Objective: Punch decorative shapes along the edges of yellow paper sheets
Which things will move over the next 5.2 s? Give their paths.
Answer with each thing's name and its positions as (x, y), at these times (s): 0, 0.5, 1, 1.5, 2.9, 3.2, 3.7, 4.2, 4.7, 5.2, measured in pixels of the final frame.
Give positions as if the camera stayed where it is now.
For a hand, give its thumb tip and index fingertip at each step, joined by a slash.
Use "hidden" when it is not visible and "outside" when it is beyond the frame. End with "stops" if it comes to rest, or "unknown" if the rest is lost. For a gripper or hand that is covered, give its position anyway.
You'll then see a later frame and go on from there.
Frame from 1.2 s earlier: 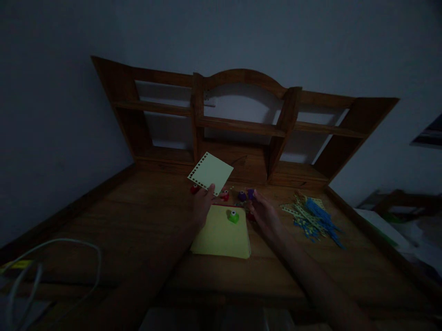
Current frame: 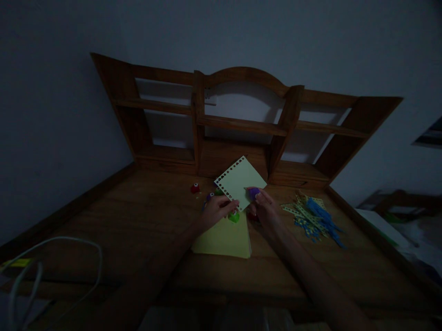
yellow paper sheet with punched edges: (241, 182) (219, 173) (218, 191) (223, 174) (235, 182) (234, 182) (236, 183) (238, 186) (233, 192) (228, 188)
purple craft punch: (253, 193) (251, 194) (248, 195) (243, 198) (240, 204) (240, 204) (240, 204) (240, 206) stops
left hand: (240, 202)/(235, 213) (222, 188)/(221, 199) (227, 192)/(225, 202) (224, 190)/(224, 199) (234, 198)/(233, 207) (234, 198)/(235, 204) (234, 199)/(235, 206) (235, 201)/(235, 209) (236, 200)/(231, 214) (230, 193)/(225, 209)
right hand: (256, 194)/(249, 190) (254, 194)/(248, 191) (252, 195)/(245, 194) (246, 199)/(243, 195) (243, 203)/(241, 203) (243, 203)/(240, 203) (242, 204)/(240, 203) (243, 205)/(243, 206) (239, 207)/(240, 209) (241, 205)/(240, 212)

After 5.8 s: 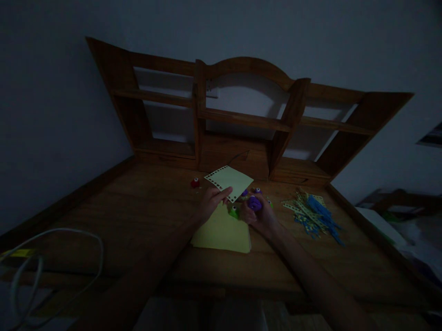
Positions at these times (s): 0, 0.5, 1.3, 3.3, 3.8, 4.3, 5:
yellow paper sheet with punched edges: (229, 182) (230, 182) (230, 183) (221, 179) (221, 179) (220, 177) (218, 173)
purple craft punch: (254, 203) (261, 197) (258, 191) (261, 203) stops
left hand: (231, 189)/(225, 204) (231, 189)/(224, 203) (231, 189)/(224, 204) (223, 185)/(220, 198) (223, 185)/(219, 198) unknown
right hand: (252, 194)/(254, 211) (257, 190)/(263, 206) (262, 183)/(253, 196) unknown

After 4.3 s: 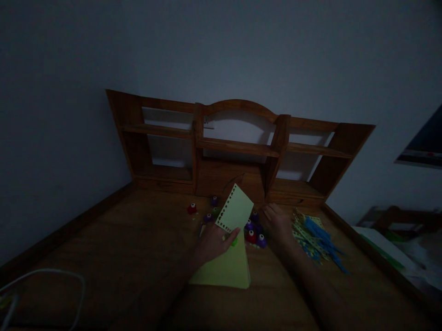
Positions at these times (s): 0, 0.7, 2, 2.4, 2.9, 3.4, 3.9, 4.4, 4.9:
right hand: (262, 213)/(260, 213) (261, 213)/(258, 215) (263, 214)/(260, 213) (262, 214)/(259, 212) (262, 214)/(260, 212) (255, 220)/(254, 209) (256, 218)/(253, 215) (257, 216)/(260, 218) (259, 215)/(259, 217)

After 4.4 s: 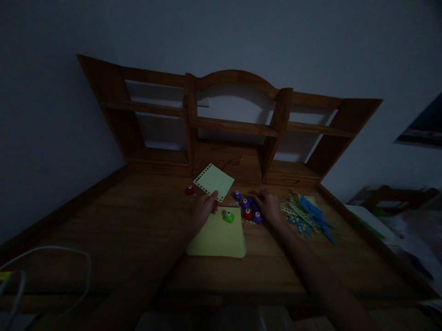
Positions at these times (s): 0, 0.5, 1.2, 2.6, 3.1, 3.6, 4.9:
yellow paper sheet with punched edges: (214, 181) (214, 182) (210, 181) (212, 183) (202, 179) stops
left hand: (219, 191)/(218, 203) (218, 191)/(217, 204) (215, 190)/(215, 201) (225, 198)/(222, 203) (215, 189)/(221, 198) (212, 188)/(219, 199) (211, 187)/(216, 202)

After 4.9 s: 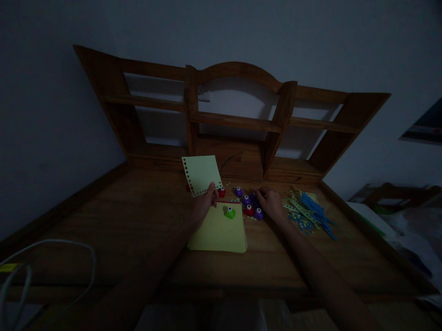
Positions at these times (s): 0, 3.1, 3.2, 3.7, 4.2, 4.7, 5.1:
yellow paper sheet with punched edges: (202, 175) (191, 172) (193, 172) (202, 180) (207, 187) (212, 188) (218, 191)
left hand: (213, 184)/(218, 198) (208, 190)/(208, 188) (208, 190)/(208, 188) (211, 191)/(211, 187) (217, 186)/(221, 188) (225, 190)/(225, 201) (231, 195)/(230, 202)
right hand: (257, 190)/(257, 196) (256, 190)/(256, 195) (256, 190)/(256, 194) (256, 190)/(256, 194) (256, 190)/(257, 195) (256, 190)/(257, 194) (247, 198)/(247, 178)

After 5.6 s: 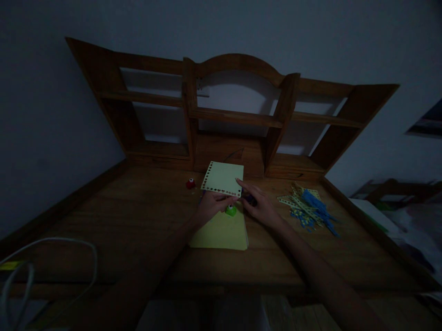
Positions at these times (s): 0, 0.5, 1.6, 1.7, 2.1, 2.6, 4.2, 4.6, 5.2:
left hand: (238, 199)/(237, 200) (237, 200)/(237, 197) (234, 196)/(231, 199) (233, 195)/(231, 199) (232, 193)/(228, 199) (224, 185)/(225, 198) (229, 194)/(221, 204) (230, 196)/(225, 202) unknown

